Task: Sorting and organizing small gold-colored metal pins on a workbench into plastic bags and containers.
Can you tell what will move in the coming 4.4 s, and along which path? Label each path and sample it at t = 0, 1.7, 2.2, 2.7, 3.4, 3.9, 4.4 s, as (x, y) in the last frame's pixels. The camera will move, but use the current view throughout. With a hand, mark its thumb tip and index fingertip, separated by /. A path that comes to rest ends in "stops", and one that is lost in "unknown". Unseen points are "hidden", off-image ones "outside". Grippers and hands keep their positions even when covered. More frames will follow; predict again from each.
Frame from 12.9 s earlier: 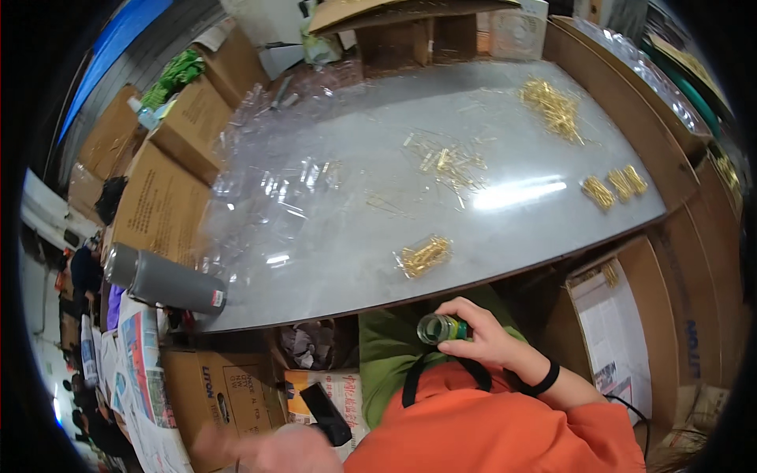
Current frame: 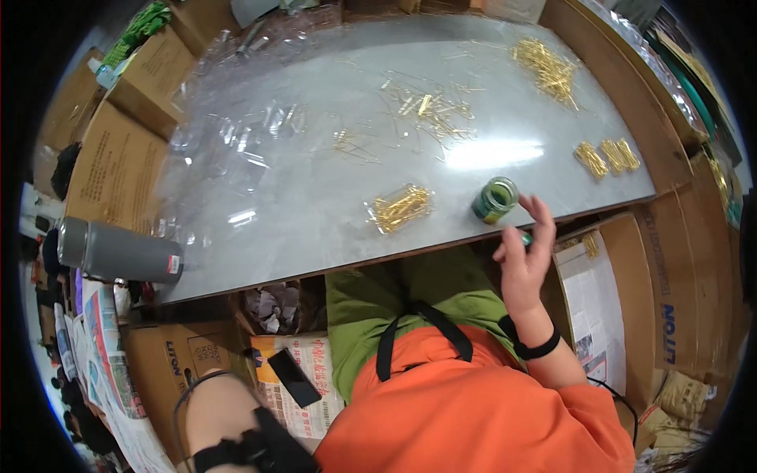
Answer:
green jar lid: (525, 238) (490, 194) (494, 192) (502, 189) (494, 185) stops
right hand: (506, 227)/(532, 195) (478, 201)/(472, 164) (479, 209)/(487, 164) (476, 210)/(487, 167) stops

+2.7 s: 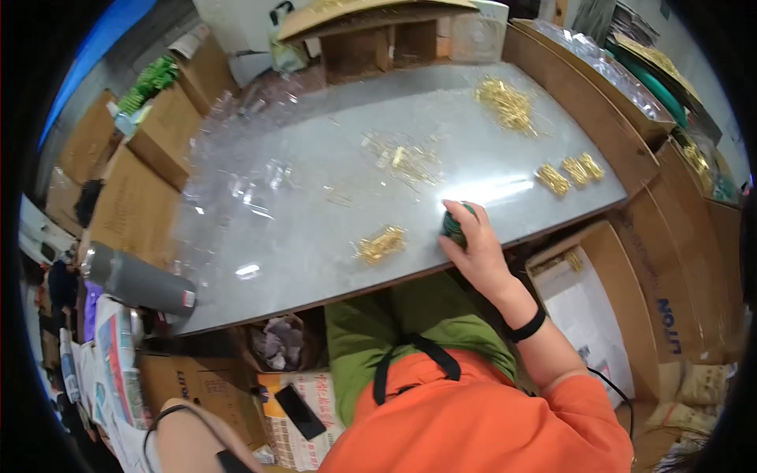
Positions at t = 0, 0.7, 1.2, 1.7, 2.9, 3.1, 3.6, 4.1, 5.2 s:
small green glass jar: (453, 228) (446, 227) (446, 228) (447, 230) (449, 230) (444, 229) (439, 225) (444, 227) (375, 293)
green jar lid: (459, 219) (451, 217) (452, 217) (452, 219) (454, 220) (449, 218) (445, 215) (450, 217) (396, 276)
right hand: (440, 241)/(442, 202) (438, 238)/(440, 203) (438, 239)/(440, 205) (439, 239)/(443, 206) (440, 240)/(447, 209) (438, 238)/(441, 206) (436, 239)/(440, 204) (436, 239)/(441, 204) (396, 297)/(385, 255)

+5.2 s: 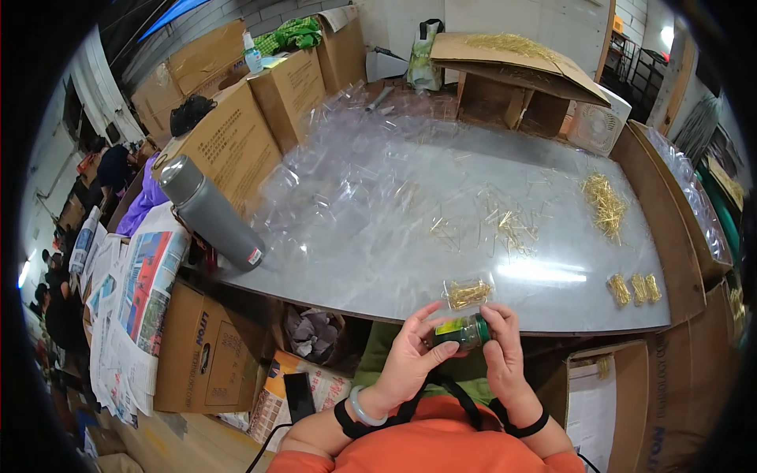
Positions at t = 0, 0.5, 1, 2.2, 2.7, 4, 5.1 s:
small green glass jar: (455, 333) (455, 352) (459, 345) (317, 82) (217, 77) (213, 90) (213, 90)
green jar lid: (481, 328) (481, 349) (483, 340) (319, 66) (218, 70) (211, 82) (211, 82)
left hand: (453, 343)/(438, 300) (448, 350)/(436, 314) (457, 366)/(436, 312) (339, 106)/(284, 80) (219, 86)/(182, 69) (417, 307)/(399, 259) (459, 315)/(432, 250)
right hand: (474, 345)/(482, 307) (480, 363)/(479, 339) (488, 346)/(482, 330) (520, 312)/(533, 279) (504, 327)/(523, 295) (511, 309)/(518, 286) (454, 297)/(475, 266)

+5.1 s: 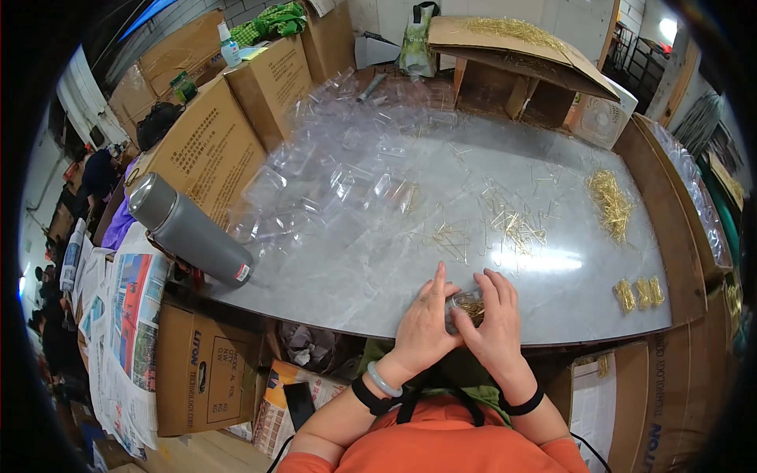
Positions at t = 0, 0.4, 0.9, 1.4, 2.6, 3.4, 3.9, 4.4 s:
clear plastic box of gold pins: (466, 310) (473, 307) (481, 304) stops
left hand: (465, 327)/(437, 261) (468, 333)/(449, 269) (415, 381)/(415, 352) (410, 349)/(415, 338) (413, 357)/(438, 314) (436, 336)/(437, 328) (450, 337)/(447, 324) (432, 324)/(429, 311)
right hand: (461, 310)/(482, 277) (475, 305)/(494, 277) (522, 288)/(533, 269) (513, 285)/(525, 266) (505, 291)/(512, 280) (517, 283)/(522, 265) (528, 289)/(536, 271) (510, 293)/(519, 275)

